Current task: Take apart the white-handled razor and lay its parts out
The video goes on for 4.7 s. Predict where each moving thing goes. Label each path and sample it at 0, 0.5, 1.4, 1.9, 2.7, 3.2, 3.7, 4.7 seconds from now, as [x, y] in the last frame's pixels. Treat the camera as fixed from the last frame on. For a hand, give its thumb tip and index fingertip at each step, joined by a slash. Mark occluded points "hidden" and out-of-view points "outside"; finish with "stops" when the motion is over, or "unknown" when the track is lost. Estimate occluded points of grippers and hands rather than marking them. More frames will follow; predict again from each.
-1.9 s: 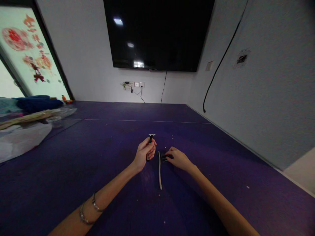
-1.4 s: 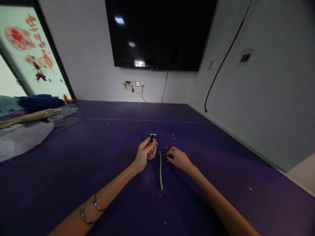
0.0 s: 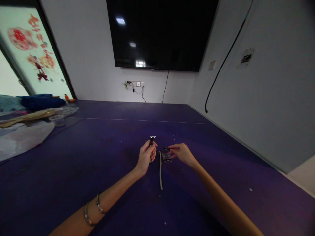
black and silver razor handle: [151, 144] [160, 152] [163, 156] [163, 155] [164, 156] [165, 156] [159, 150] [159, 154]
black razor cartridge with green strip: [166, 149] [166, 141] [164, 144] [164, 145] [165, 145] [165, 145] [153, 137] [158, 141]
left hand: [156, 144]/[156, 146] [161, 153]/[164, 152] [167, 158]/[165, 157] [167, 157]/[165, 157] [168, 158]/[166, 156] [169, 158]/[167, 157] [163, 147]/[156, 148] [150, 134]/[151, 138]
right hand: [170, 150]/[167, 148] [171, 143]/[169, 140] [171, 146]/[167, 141] [170, 146]/[166, 142] [172, 146]/[169, 146] [173, 147]/[172, 149] [169, 148]/[167, 147] [159, 159]/[162, 168]

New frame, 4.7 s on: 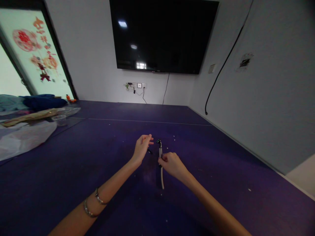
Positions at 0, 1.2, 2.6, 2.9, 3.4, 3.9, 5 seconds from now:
black and silver razor handle: [160, 153] [154, 165] [158, 165] stops
black razor cartridge with green strip: [159, 141] [156, 152] [156, 153] [156, 153] hidden hidden hidden
black razor cartridge: [150, 151] [150, 151] [149, 149] [154, 147] [164, 152] [164, 152] [169, 156]
left hand: [151, 134]/[152, 138] [147, 140]/[149, 141] [146, 150]/[150, 148] [152, 148]/[156, 143] [160, 154]/[165, 147] [160, 155]/[165, 147] [158, 153]/[163, 149]
right hand: [160, 158]/[163, 168] [157, 162]/[160, 168] [170, 162]/[165, 152] [172, 154]/[167, 147] [169, 155]/[166, 153] [169, 155]/[166, 153] [172, 157]/[170, 157]

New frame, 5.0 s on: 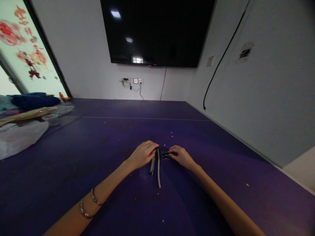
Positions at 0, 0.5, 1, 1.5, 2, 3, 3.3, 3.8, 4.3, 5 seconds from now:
left hand: [155, 151]/[159, 147] [155, 151]/[160, 147] [155, 152]/[159, 148] [155, 152]/[159, 148] [156, 153]/[160, 151] [164, 154]/[164, 155] [166, 155]/[165, 155] [165, 154]/[166, 154] [165, 155]/[166, 154] [154, 161]/[151, 162]
right hand: [170, 154]/[168, 154] [169, 154]/[167, 155] [169, 157]/[167, 153] [167, 161]/[165, 152] [170, 160]/[166, 155] stops

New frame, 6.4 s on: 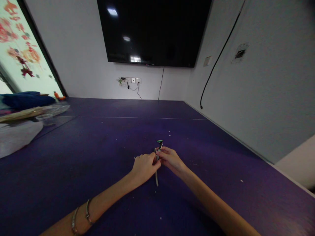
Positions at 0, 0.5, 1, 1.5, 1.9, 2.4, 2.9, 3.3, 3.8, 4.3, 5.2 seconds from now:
black and silver razor handle: [158, 153] [183, 148] [206, 158] [209, 161] stops
long white-handled razor: [157, 174] [156, 168] [156, 168] [154, 165] [170, 173] [205, 158] [213, 156] [212, 158] [215, 161] [221, 168] [221, 168]
clear razor cartridge tray: hidden [163, 154] [163, 154] [163, 154] [163, 154] [163, 154] [163, 154] [164, 154] [164, 153] [181, 164] [221, 160]
black razor cartridge with green strip: [160, 141] [180, 135] [197, 146] stops
left hand: [159, 161]/[155, 162] [160, 164]/[154, 168] [159, 168]/[153, 171] [155, 164]/[152, 168] [168, 171]/[165, 172] [163, 166]/[161, 162] [163, 159]/[161, 146] [162, 157]/[163, 147] [162, 157]/[162, 147] [179, 169]/[180, 155] [157, 159]/[158, 152]
right hand: [156, 153]/[156, 150] [181, 145]/[179, 141] [203, 153]/[201, 155] [197, 151]/[195, 150] [168, 159]/[165, 160] [198, 149]/[196, 149] [211, 153]/[210, 154] [209, 154]/[208, 156] [211, 151]/[210, 153] [187, 175]/[180, 155] [226, 163]/[218, 154]

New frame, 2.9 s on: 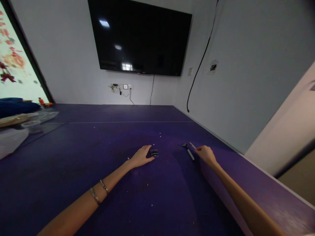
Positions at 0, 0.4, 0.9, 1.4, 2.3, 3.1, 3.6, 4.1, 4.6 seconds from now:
clear razor cartridge tray: [155, 153] [155, 153] [155, 152] [169, 159] [204, 155] [202, 154] stops
left hand: [154, 158]/[152, 146] [153, 157]/[154, 148] [153, 156]/[154, 147] [168, 165]/[169, 152] [149, 158]/[150, 152] [142, 158]/[144, 154] [125, 153]/[125, 149] [122, 154]/[121, 147] [121, 154]/[119, 149]
right hand: [196, 151]/[196, 152] [195, 152]/[195, 153] [196, 148]/[196, 150] [175, 169]/[169, 153] [209, 158]/[202, 151] [207, 157]/[200, 149] [179, 148]/[175, 147] [167, 154]/[167, 148] [168, 154]/[168, 149]

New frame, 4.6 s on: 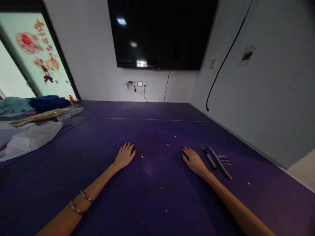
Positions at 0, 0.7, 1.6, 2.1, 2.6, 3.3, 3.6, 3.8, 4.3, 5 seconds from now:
black and silver razor handle: [210, 159] [210, 159] [211, 158] [211, 159] [195, 150] [173, 157] [164, 161] [156, 159] [156, 158] [156, 156]
black razor cartridge with green strip: [203, 149] [203, 149] [204, 148] [203, 149] [187, 138] [164, 142] [160, 144] [155, 144] stops
left hand: [135, 151]/[133, 145] [135, 151]/[133, 145] [134, 151]/[133, 145] [134, 151]/[133, 145] [150, 146]/[152, 147] [173, 147]/[168, 157] [164, 151]/[161, 157] [158, 151]/[154, 156] [160, 152]/[155, 155] [158, 160]/[154, 163]
right hand: [183, 156]/[182, 150] [183, 156]/[182, 150] [212, 160]/[213, 162] [212, 163]/[212, 164] [197, 154]/[196, 156] [175, 161]/[173, 158] [180, 161]/[180, 161] [199, 161]/[198, 163] [222, 168]/[220, 168] [222, 167]/[225, 172]

